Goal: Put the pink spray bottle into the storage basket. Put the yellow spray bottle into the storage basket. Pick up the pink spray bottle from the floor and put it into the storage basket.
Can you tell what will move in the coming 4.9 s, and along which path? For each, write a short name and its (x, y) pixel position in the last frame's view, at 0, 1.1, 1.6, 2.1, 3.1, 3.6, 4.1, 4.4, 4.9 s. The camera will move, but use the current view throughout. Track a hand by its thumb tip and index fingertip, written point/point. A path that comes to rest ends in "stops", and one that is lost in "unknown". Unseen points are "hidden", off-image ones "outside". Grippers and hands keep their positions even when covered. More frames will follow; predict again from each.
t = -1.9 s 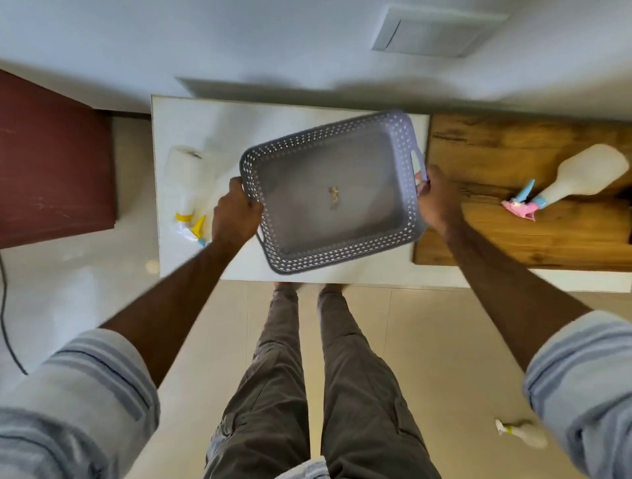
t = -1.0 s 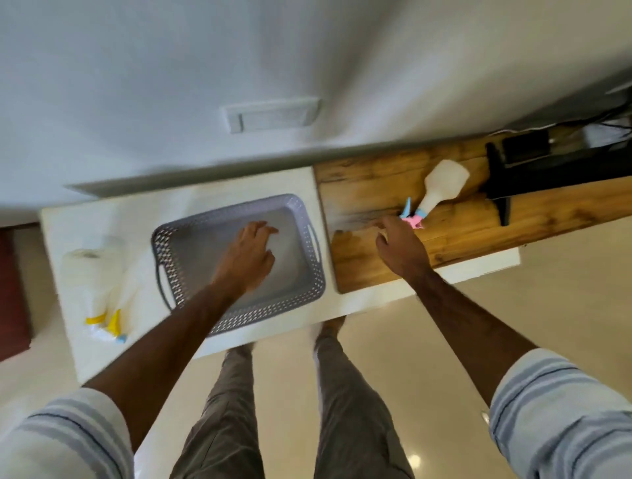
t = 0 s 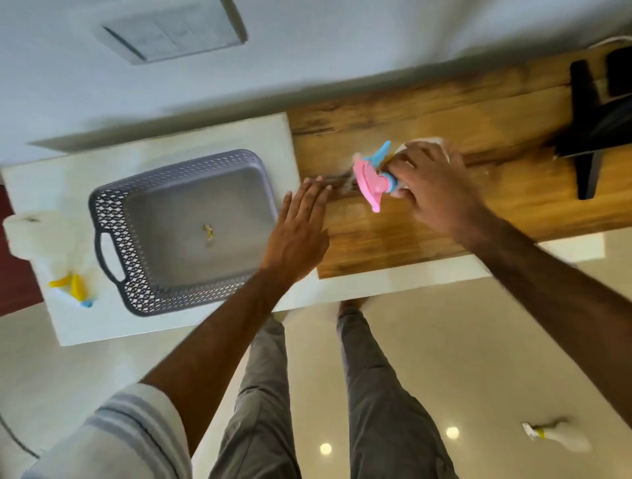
spray bottle with pink head and blue trigger: (403, 173) (231, 187) stops
spray bottle with yellow trigger and blue nozzle: (47, 253) (47, 253) (47, 253) (46, 262) (155, 212) (175, 201) (173, 205) stops
left hand: (326, 229)/(327, 187) (137, 287)/(96, 249) (77, 318)/(35, 301) (95, 322)/(45, 304) (125, 263)/(88, 224) (123, 258)/(92, 228) (117, 277)/(88, 244) (103, 315)/(64, 281) outside
right hand: (404, 192)/(392, 169) (242, 215)/(247, 175) (79, 293)/(60, 285) (45, 250)/(38, 252) (150, 225)/(145, 201) (175, 217)/(163, 194) (177, 222)/(161, 196) (185, 272)/(190, 225) outside

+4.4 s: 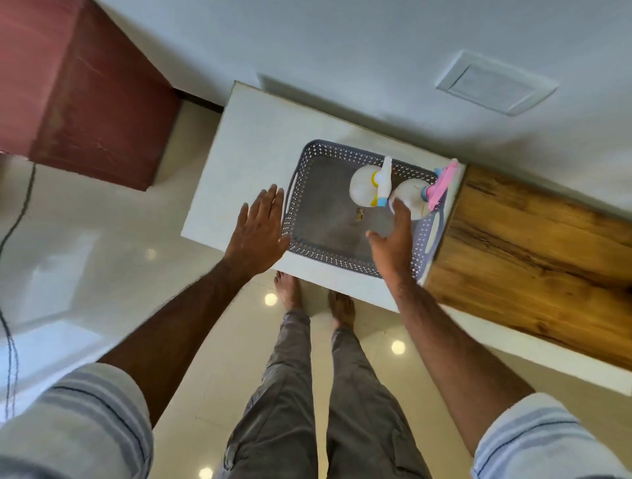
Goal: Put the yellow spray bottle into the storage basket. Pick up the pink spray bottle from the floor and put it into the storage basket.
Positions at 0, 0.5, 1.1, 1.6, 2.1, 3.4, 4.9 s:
left hand: (294, 233)/(277, 192) (103, 440)/(16, 413) outside outside outside outside outside
right hand: (369, 236)/(392, 205) (168, 393)/(134, 313) outside outside outside outside outside

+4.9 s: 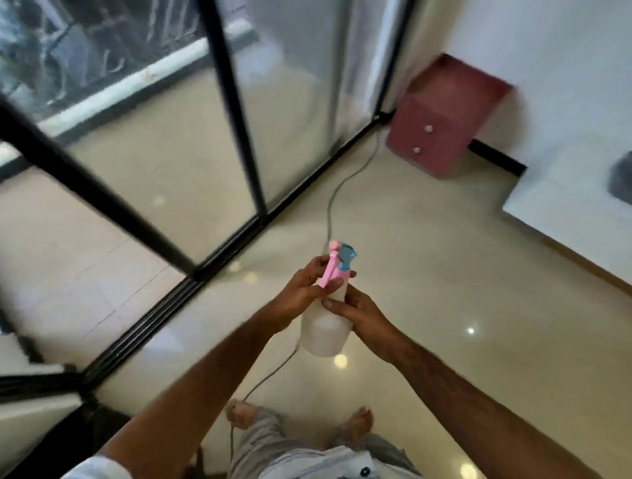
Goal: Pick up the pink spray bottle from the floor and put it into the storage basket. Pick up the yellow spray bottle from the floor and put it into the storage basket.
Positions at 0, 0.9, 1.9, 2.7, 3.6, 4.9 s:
spray bottle with blue head and pink trigger: (329, 308) outside outside outside stops
left hand: (344, 279)/(344, 260) outside outside outside/(627, 161) outside outside
right hand: (321, 300)/(319, 282) outside outside outside outside (592, 408)/(555, 421)

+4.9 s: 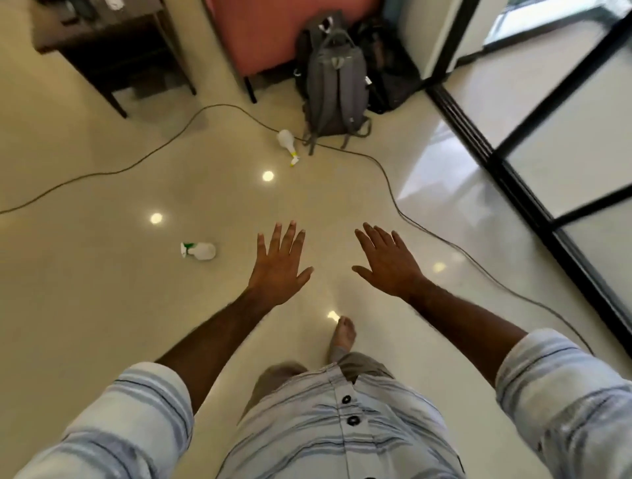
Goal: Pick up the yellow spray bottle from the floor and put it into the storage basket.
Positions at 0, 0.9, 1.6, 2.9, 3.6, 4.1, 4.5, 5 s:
spray bottle with yellow collar and yellow nozzle: (287, 144) (287, 144) (286, 143) (221, 97) (295, 430) outside outside outside
left hand: (311, 267)/(298, 232) (274, 139)/(262, 131) (291, 172)/(284, 165) (231, 99)/(221, 122) (304, 375)/(283, 455) outside outside outside
right hand: (355, 267)/(361, 230) (285, 129)/(286, 117) (287, 155)/(295, 152) (212, 101)/(205, 111) (306, 433)/(289, 462) outside outside outside

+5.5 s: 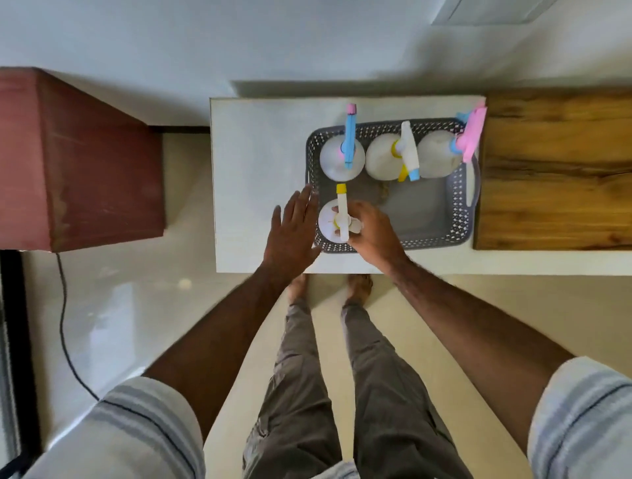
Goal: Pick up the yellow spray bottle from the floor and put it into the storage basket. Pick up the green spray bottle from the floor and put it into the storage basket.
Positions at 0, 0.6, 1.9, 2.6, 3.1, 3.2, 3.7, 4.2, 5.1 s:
left hand: (322, 248)/(312, 195) (315, 244)/(321, 198) outside outside outside outside outside outside outside
right hand: (341, 233)/(339, 212) (359, 250)/(370, 209) outside outside outside outside outside outside outside

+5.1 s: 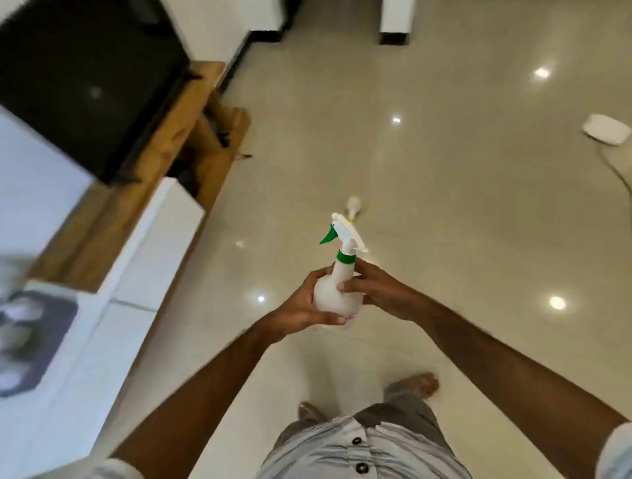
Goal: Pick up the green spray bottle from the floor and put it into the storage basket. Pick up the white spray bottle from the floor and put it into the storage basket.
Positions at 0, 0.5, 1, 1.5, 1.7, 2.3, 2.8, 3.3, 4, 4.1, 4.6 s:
spray bottle with green trigger: (340, 281) (82, 330) outside outside outside (13, 346) (20, 345) (20, 345) hidden hidden hidden
left hand: (347, 320)/(334, 272) (105, 352)/(72, 333) outside outside outside outside outside (7, 321)/(9, 299) (209, 212)/(214, 192) (233, 200)/(238, 182) (301, 155)/(306, 146)
right hand: (335, 286)/(331, 269) (51, 336)/(54, 318) outside outside outside outside/(6, 338) (5, 342)/(1, 330) (34, 299)/(45, 268) (242, 221)/(260, 197) (264, 208)/(282, 187) (326, 165)/(339, 154)

